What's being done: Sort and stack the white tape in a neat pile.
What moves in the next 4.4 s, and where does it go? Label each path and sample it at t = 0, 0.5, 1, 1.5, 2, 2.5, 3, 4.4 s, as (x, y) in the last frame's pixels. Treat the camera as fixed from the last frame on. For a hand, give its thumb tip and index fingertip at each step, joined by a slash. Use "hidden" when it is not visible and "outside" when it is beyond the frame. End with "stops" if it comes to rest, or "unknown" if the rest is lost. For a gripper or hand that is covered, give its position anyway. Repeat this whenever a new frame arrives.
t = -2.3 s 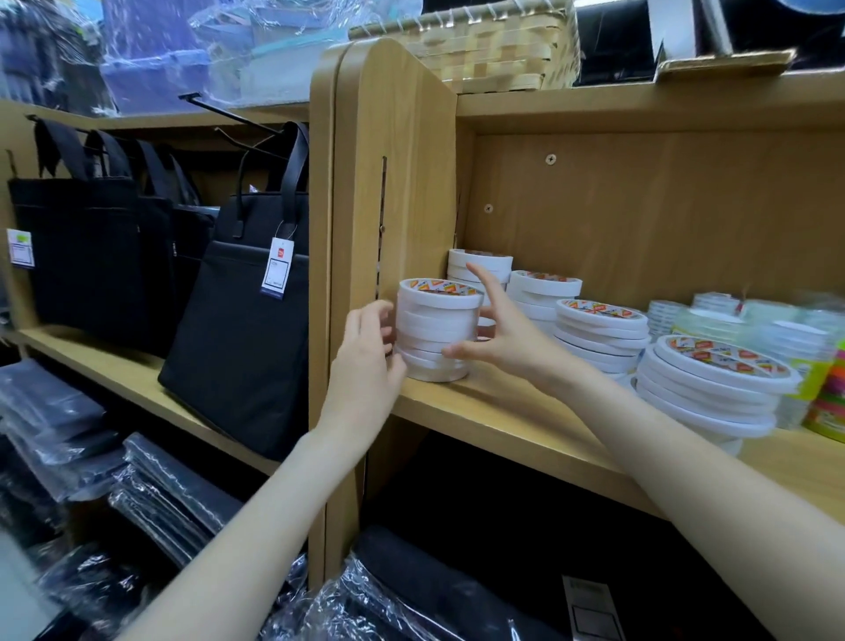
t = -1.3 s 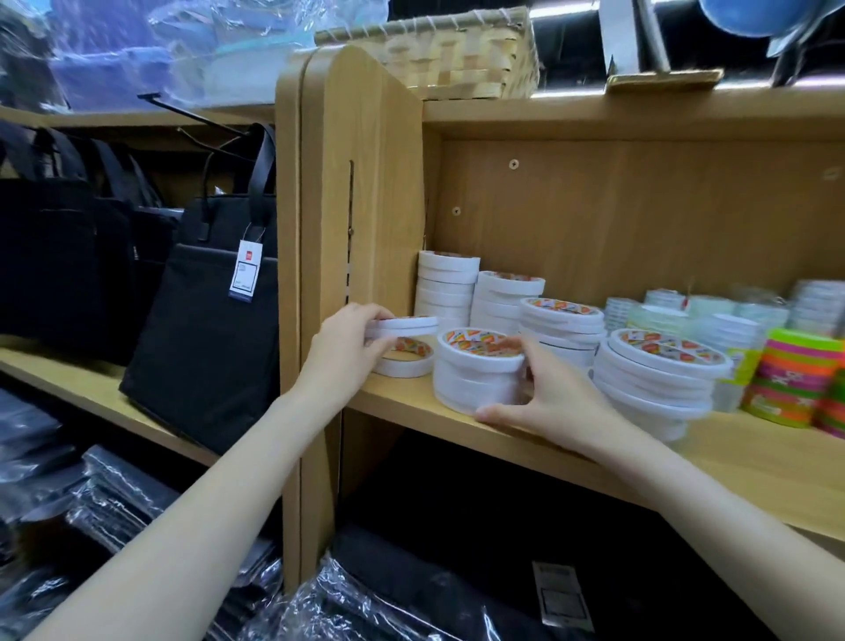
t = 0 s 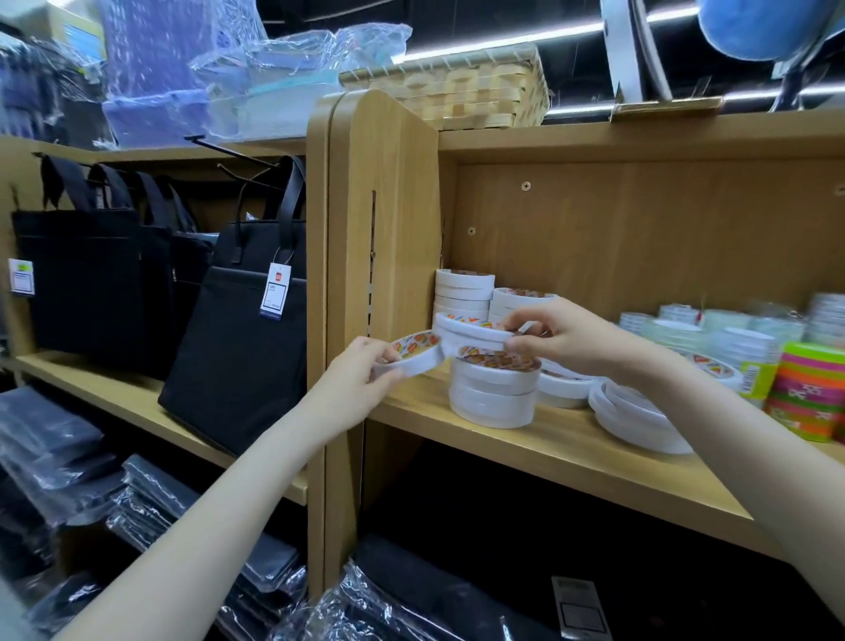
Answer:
stack of wide white tape rolls: (494, 387) (494, 387) (494, 387) (494, 387) (494, 387) (497, 385) (456, 377) (453, 377)
thin white tape roll: (473, 330) (564, 355) (542, 313) (550, 330) (536, 328) (595, 395) (541, 394) (543, 402)
thin white tape roll: (409, 353) (543, 399) (541, 353) (542, 357) (535, 353) (595, 427) (540, 426) (542, 432)
left hand: (404, 365)/(407, 366) (521, 404)/(524, 394) (525, 355)/(526, 347) (528, 358)/(511, 296) (508, 353)/(519, 301) (515, 418)/(460, 325) (454, 386)/(404, 322) (431, 388)/(414, 348)
right hand: (500, 342)/(502, 343) (609, 377)/(604, 380) (581, 325)/(575, 328) (575, 376)/(577, 374) (566, 346)/(565, 357) (643, 435)/(651, 429) (556, 443)/(554, 428) (476, 382)/(470, 359)

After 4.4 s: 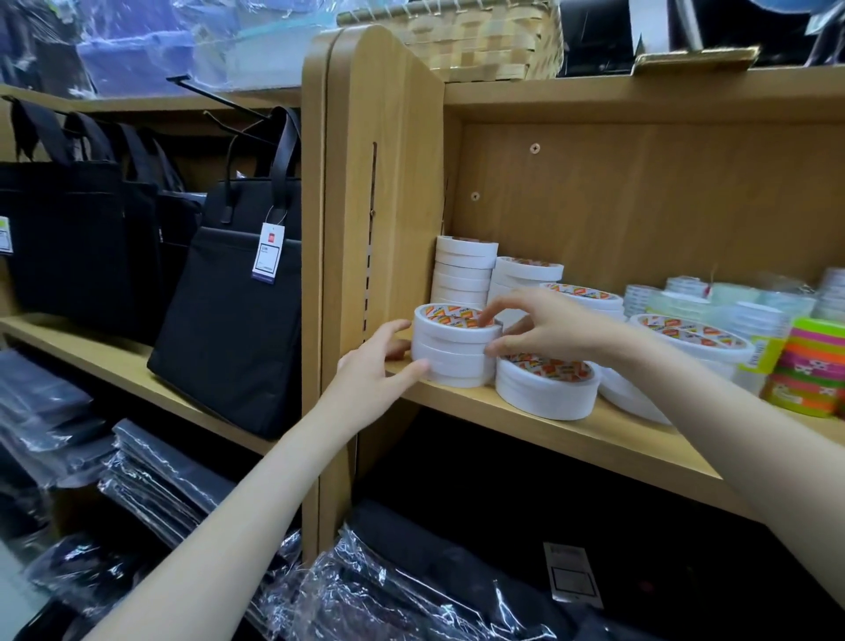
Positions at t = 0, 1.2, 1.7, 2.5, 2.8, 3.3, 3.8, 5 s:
stack of wide white tape rolls: (456, 344) (445, 329) (440, 325) (417, 321) stops
stack of thin white tape rolls: (585, 303) (572, 306) (472, 263) (480, 319) (471, 319) (446, 310) stops
wide white tape roll: (565, 333) (565, 333) (565, 333) (565, 333) (565, 333) (565, 333) (565, 333) (485, 327)
left hand: (432, 355)/(415, 314) (461, 335)/(428, 277) (456, 340)/(423, 291) (419, 337)/(403, 314) stops
right hand: (479, 350)/(473, 326) (571, 350)/(578, 321) (480, 306)/(495, 281) (487, 334)/(486, 299) (493, 345)/(481, 301) (466, 317)/(472, 298) (474, 321)/(473, 291) (466, 356)/(491, 340)

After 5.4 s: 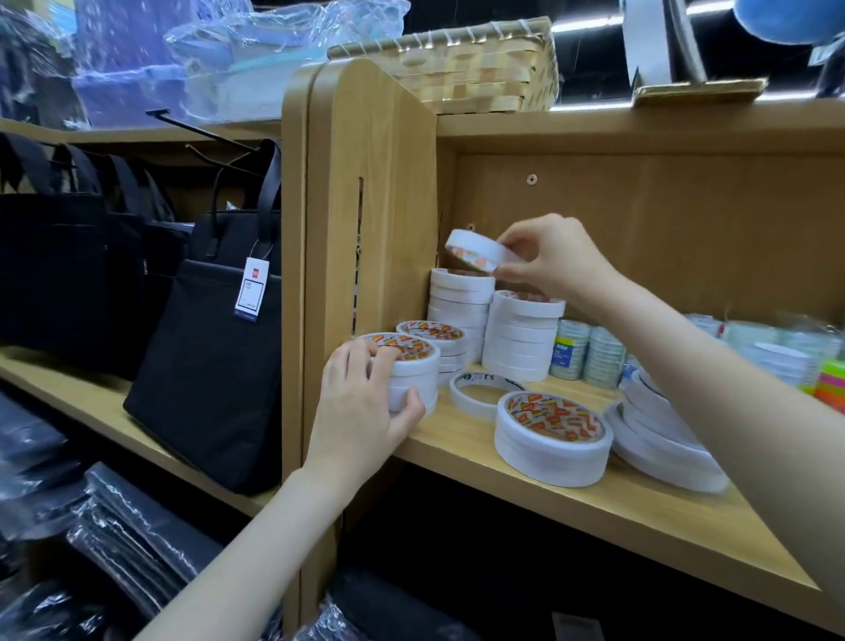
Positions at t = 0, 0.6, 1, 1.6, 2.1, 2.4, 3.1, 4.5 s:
thin white tape roll: (553, 423) (553, 423) (553, 423) (553, 423) (553, 423) (553, 423) (561, 421) (501, 403)
thin white tape roll: (551, 463) (551, 463) (551, 463) (551, 463) (551, 463) (551, 463) (565, 458) (505, 440)
wide white tape roll: (481, 251) (532, 294) (527, 294) (537, 296) stops
white tape roll: (485, 393) (485, 393) (485, 393) (493, 270) (458, 270) (456, 271) (467, 269) (467, 269)
stack of thin white tape rolls: (660, 406) (660, 406) (660, 406) (660, 406) (660, 406) (660, 406) (735, 422) (504, 372)
pair of thin white tape rolls: (660, 449) (660, 449) (660, 449) (660, 449) (660, 449) (660, 449) (660, 449) (667, 433)
left hand: (408, 385)/(388, 363) (406, 384)/(388, 360) (407, 383)/(391, 361) (408, 383)/(391, 360) (407, 382)/(391, 356) (407, 386)/(390, 358) (593, 456)/(567, 432) (512, 445)/(492, 402)
right hand: (492, 269)/(492, 252) (553, 317)/(548, 292) (528, 293)/(530, 282) (499, 263)/(495, 260) (453, 273)/(468, 251) (454, 268)/(469, 246) (736, 472)/(711, 428) (653, 478)/(601, 405)

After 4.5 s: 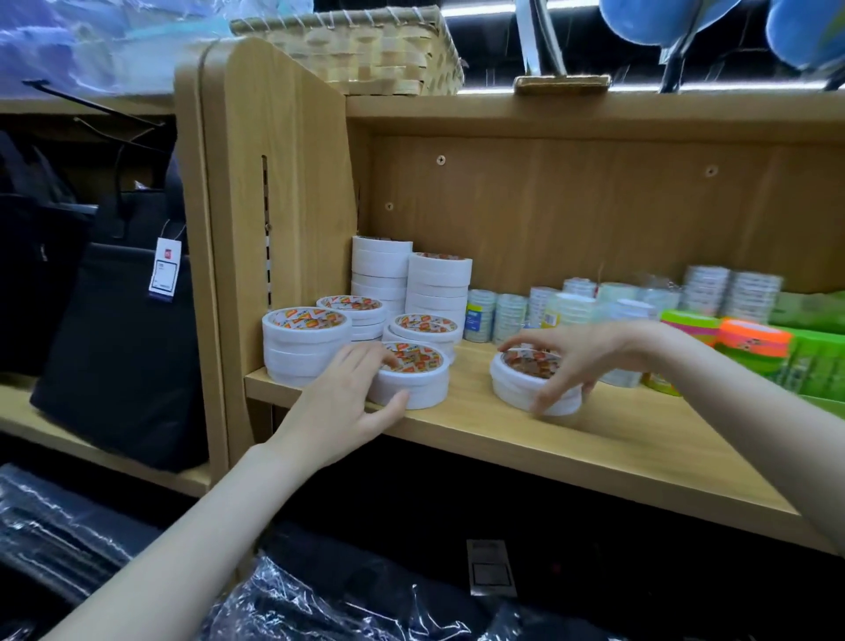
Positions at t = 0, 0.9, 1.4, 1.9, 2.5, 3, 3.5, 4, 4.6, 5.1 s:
thin white tape roll: (411, 362) (417, 371) (417, 371) (417, 371) (417, 371) (417, 371) (418, 365) (442, 298) (351, 269) (417, 241)
thin white tape roll: (412, 393) (416, 399) (416, 399) (416, 399) (416, 399) (416, 399) (418, 396) (431, 318) (352, 288) (348, 281)
pair of thin white tape rolls: (535, 371) (586, 380) (512, 287) (435, 315) (416, 312) (416, 313) (408, 312) stops
thin white tape roll: (535, 399) (508, 387) (422, 258) (367, 297) (360, 295) (364, 296) (352, 296) stops
left hand: (408, 391)/(399, 360) (530, 398)/(509, 348) (442, 276)/(417, 248) (374, 310)/(365, 297) (362, 309)/(361, 297) (375, 319)/(366, 296) (348, 305)/(354, 306) (328, 296)/(334, 289) (323, 298)/(323, 294) (327, 284)/(338, 258)
right hand: (527, 410)/(493, 356) (579, 408)/(554, 364) (497, 313)/(491, 267) (429, 326)/(434, 292) (422, 325)/(432, 297) (422, 335)/(432, 299) (445, 399)/(435, 385) (461, 347)/(457, 332) (371, 285)/(368, 274) (424, 255)/(428, 252)

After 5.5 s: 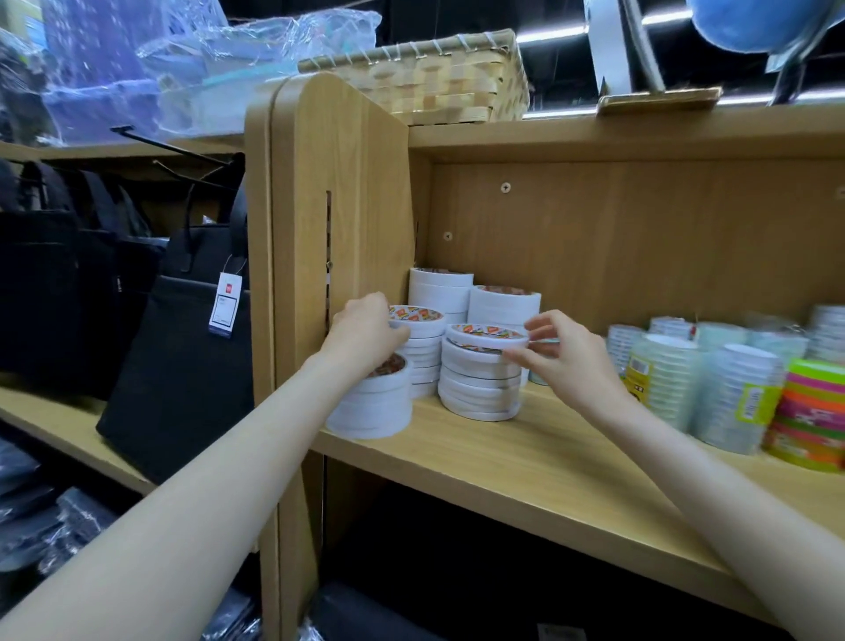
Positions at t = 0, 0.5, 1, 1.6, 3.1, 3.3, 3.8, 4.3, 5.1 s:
stack of thin white tape rolls: (479, 397) (479, 397) (481, 400) (490, 401) (492, 403) (493, 402) (502, 404) (488, 415) (488, 415)
thin white tape roll: (420, 342) (420, 342) (420, 342) (420, 342) (420, 342) (420, 342) (420, 342) (420, 342) (400, 341)
left hand: (400, 323)/(384, 312) (407, 323)/(387, 312) (415, 337)/(427, 326) (465, 402)/(460, 396) (461, 398)/(446, 386) (457, 391)/(449, 374) (466, 371)/(455, 370) (456, 371)/(454, 358) (393, 399)/(352, 339)
right hand: (501, 349)/(521, 324) (470, 360)/(512, 311) (469, 412)/(520, 321) (499, 395)/(519, 372) (495, 395)/(509, 388) (492, 391)/(524, 353) (495, 377)/(506, 360) (504, 356)/(526, 328) (410, 336)/(424, 305)

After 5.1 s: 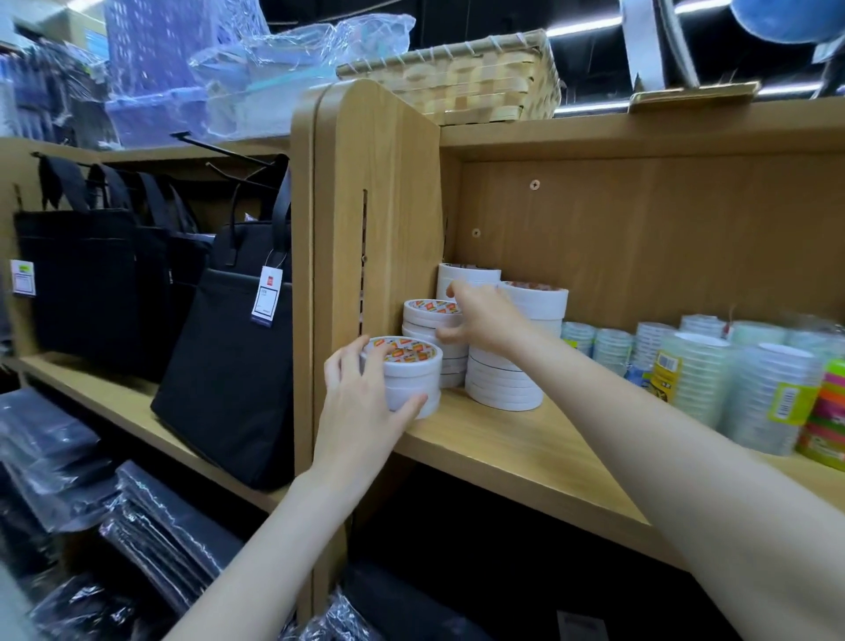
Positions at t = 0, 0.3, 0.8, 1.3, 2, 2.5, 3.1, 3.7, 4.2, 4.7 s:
stack of thin white tape rolls: (503, 387) (503, 387) (503, 387) (503, 387) (503, 387) (503, 387) (503, 387) (503, 387) (524, 398) (524, 395)
pair of thin white tape rolls: (495, 359) (495, 359) (495, 359) (495, 359) (495, 359) (495, 359) (495, 359) (505, 360) (512, 360) (513, 360)
left hand: (422, 386)/(384, 328) (420, 389)/(388, 331) (421, 391)/(388, 336) (422, 388)/(383, 331) (391, 394)/(363, 356) (387, 414)/(362, 356) (383, 394)/(363, 373) (375, 391)/(355, 349) (500, 403)/(487, 400) (503, 405)/(481, 392)
right hand: (438, 327)/(452, 299) (455, 360)/(449, 307) (443, 330)/(450, 307) (440, 337)/(450, 319) (415, 357)/(413, 346) (435, 416)/(432, 353) (409, 389)/(436, 349) (454, 350)/(463, 344) (528, 339)/(547, 330) (518, 370)/(540, 348)

